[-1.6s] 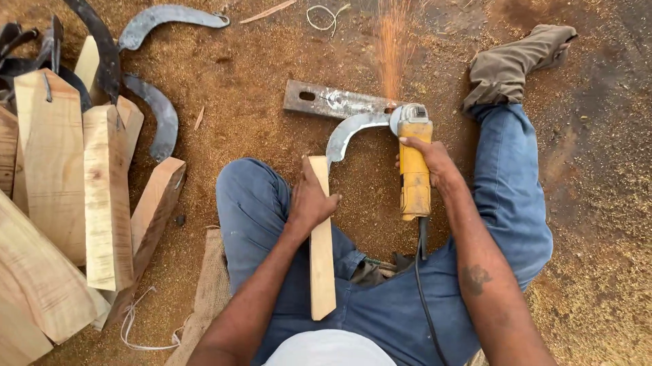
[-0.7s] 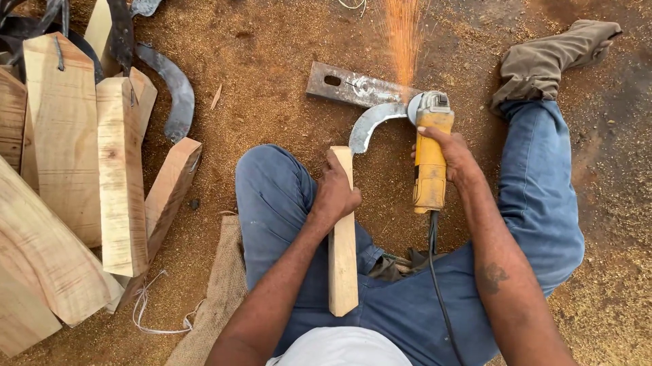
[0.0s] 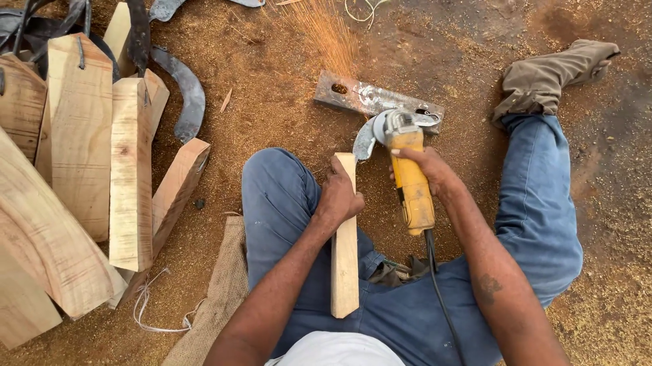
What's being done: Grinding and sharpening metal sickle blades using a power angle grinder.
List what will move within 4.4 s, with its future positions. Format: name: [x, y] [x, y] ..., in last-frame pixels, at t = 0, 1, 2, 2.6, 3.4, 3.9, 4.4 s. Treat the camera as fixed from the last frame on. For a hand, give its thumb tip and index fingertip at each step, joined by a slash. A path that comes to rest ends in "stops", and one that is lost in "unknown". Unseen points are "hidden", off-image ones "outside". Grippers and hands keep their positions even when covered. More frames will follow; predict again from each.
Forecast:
yellow angle grinder: [410, 171] [423, 161] [397, 172] [454, 164] hidden hidden hidden
sickle with narrow pale wooden handle: [345, 198] [344, 199] [345, 198] [337, 221] outside outside outside
sickle with wide wooden plank handle: [28, 208] [28, 208] [28, 208] [28, 208] [28, 208] [28, 208] [79, 199]
left hand: [356, 196]/[328, 156] [353, 194]/[325, 154] [350, 192]/[322, 153] [340, 189]/[318, 171] outside [87, 186]/[45, 195] [144, 200]/[108, 212]
right hand: [397, 153]/[397, 153] [414, 142]/[413, 144] [387, 154]/[386, 155] [459, 139]/[444, 145] unknown

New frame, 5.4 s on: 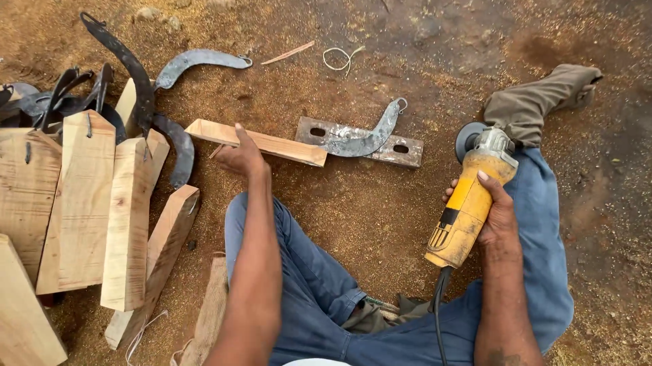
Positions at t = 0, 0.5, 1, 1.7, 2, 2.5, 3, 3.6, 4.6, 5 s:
yellow angle grinder: [471, 198] [453, 203] [433, 191] [414, 193] [413, 190] [392, 192] [410, 192] [385, 188] [383, 191] [385, 194]
sickle with wide wooden plank handle: [285, 148] [280, 127] [316, 72] [319, 70] [321, 67] [325, 67] [325, 64] [327, 58] [320, 61] [321, 59]
left hand: [246, 129]/[237, 134] [269, 116]/[221, 108] [320, 75]/[278, 30] [326, 55]/[304, 18] [328, 54]/[305, 15] [333, 54]/[311, 19] [334, 59]/[313, 19] [334, 60]/[311, 23] [329, 61]/[306, 21] [326, 60]/[305, 25]
right hand: [481, 176]/[459, 179] [453, 181]/[445, 177] [430, 166]/[423, 168] [407, 166]/[403, 170] [408, 165]/[404, 168] [390, 165]/[382, 169] [406, 167]/[403, 169] [398, 159]/[371, 160] [396, 161]/[369, 164] [394, 164]/[372, 171]

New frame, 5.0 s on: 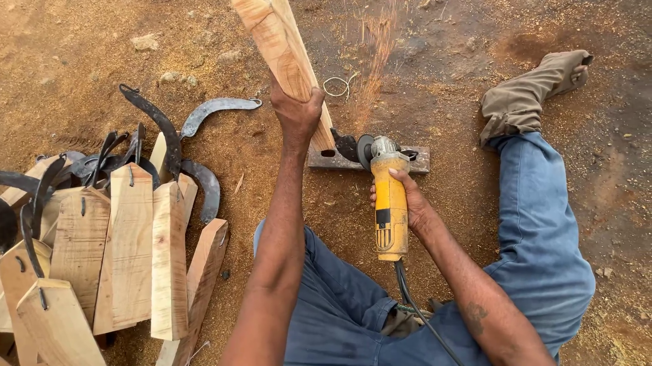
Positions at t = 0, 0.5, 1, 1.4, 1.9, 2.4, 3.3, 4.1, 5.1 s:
yellow angle grinder: [389, 199] [402, 199] [396, 200] [414, 194] [409, 193] [397, 199] [424, 192] [466, 194] [418, 207]
sickle with wide wooden plank handle: [304, 89] [306, 89] [312, 92] [312, 90] [312, 93] [321, 96] [313, 95] [276, 201] [298, 205]
left hand: [312, 90]/[289, 64] [314, 89]/[289, 64] [322, 88]/[297, 58] [319, 85]/[294, 58] [320, 86]/[299, 61] [329, 92]/[304, 60] [321, 90]/[295, 61] [211, 260]/[196, 237] [420, 208]/[425, 224]
right hand: [392, 169]/[374, 180] [395, 177]/[394, 181] [390, 175]/[386, 180] [404, 172]/[404, 175] [399, 172]/[399, 174] [389, 175]/[386, 179] [416, 169]/[415, 173] [456, 175]/[454, 170] [404, 189]/[408, 188]

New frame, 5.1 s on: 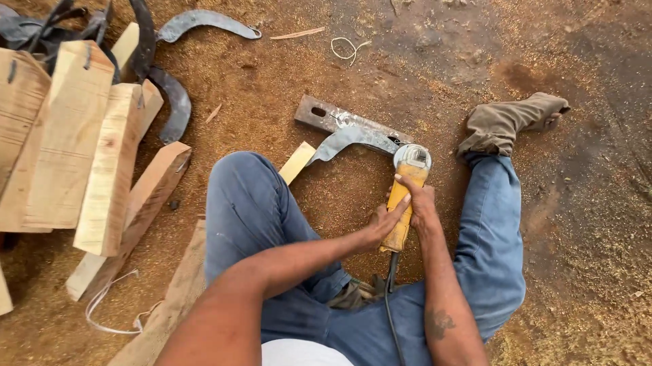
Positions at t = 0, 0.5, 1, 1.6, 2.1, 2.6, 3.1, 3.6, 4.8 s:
yellow angle grinder: [403, 198] [405, 199] [405, 199] [411, 200] [409, 199] [414, 200] [411, 192] [408, 194] [398, 185]
left hand: [406, 200]/[403, 216] [403, 204]/[404, 223] [406, 204]/[409, 224] [409, 204]/[410, 223] [409, 203]/[411, 222] [410, 202]/[410, 224] [406, 195]/[405, 219] [402, 194]/[406, 218] [392, 191]/[400, 211]
right hand: [399, 178]/[399, 178] [395, 181]/[396, 181] [397, 182]/[398, 182] [402, 183]/[403, 182] [402, 182]/[404, 182] [404, 181]/[406, 182] [399, 175]/[401, 176] [396, 176]/[398, 177] [382, 174]/[385, 170]

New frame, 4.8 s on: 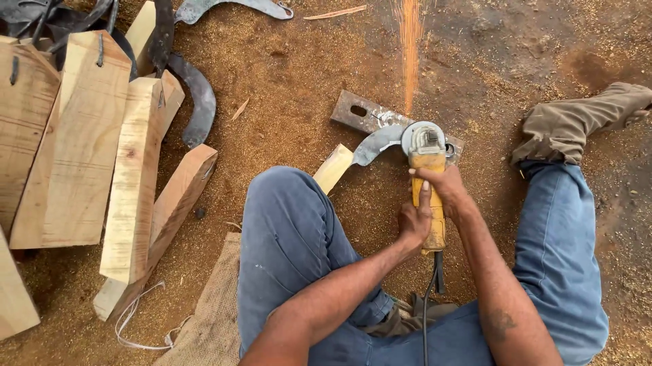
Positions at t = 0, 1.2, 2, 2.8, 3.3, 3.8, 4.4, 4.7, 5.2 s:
yellow angle grinder: [428, 187] [414, 187] [399, 195] [417, 187] [406, 190] [426, 199] [430, 203] [430, 200] [435, 204]
left hand: [420, 193]/[425, 213] [411, 196]/[420, 212] [405, 201]/[409, 210] [413, 192]/[413, 215] [406, 196]/[409, 213] [425, 199]/[424, 223] [429, 203]/[422, 225] [429, 204]/[425, 225] [432, 208]/[426, 228]
right hand: [413, 176]/[415, 170] [397, 183]/[400, 176] [390, 189]/[389, 180] [405, 173]/[405, 169] [397, 180]/[398, 174] [418, 180]/[419, 180] [425, 185]/[423, 183] [424, 183]/[423, 181] [431, 185]/[428, 183]

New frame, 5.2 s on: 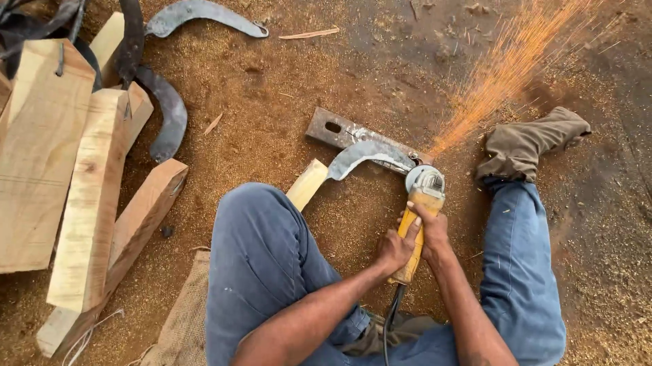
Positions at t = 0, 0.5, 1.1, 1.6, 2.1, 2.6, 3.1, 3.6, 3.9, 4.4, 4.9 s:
yellow angle grinder: [417, 224] [414, 222] [414, 220] [393, 208] [383, 209] [381, 209] [377, 208] [382, 207] [382, 209] [392, 211] [430, 228]
left hand: [413, 227]/[407, 246] [412, 226]/[405, 249] [414, 224]/[405, 246] [392, 216]/[390, 236] [383, 216]/[380, 222] [382, 219]/[381, 226] [380, 216]/[385, 225] [381, 216]/[385, 229] [381, 217]/[385, 228] [389, 217]/[390, 238] [429, 233]/[416, 242]
right hand: [413, 205]/[410, 203] [410, 206]/[407, 202] [411, 203]/[410, 200] [385, 195]/[384, 192] [372, 202]/[370, 197] [369, 202]/[368, 197] [365, 205]/[366, 197] [367, 203]/[367, 196] [367, 205]/[367, 198] [383, 197]/[382, 192] [430, 204]/[420, 198]

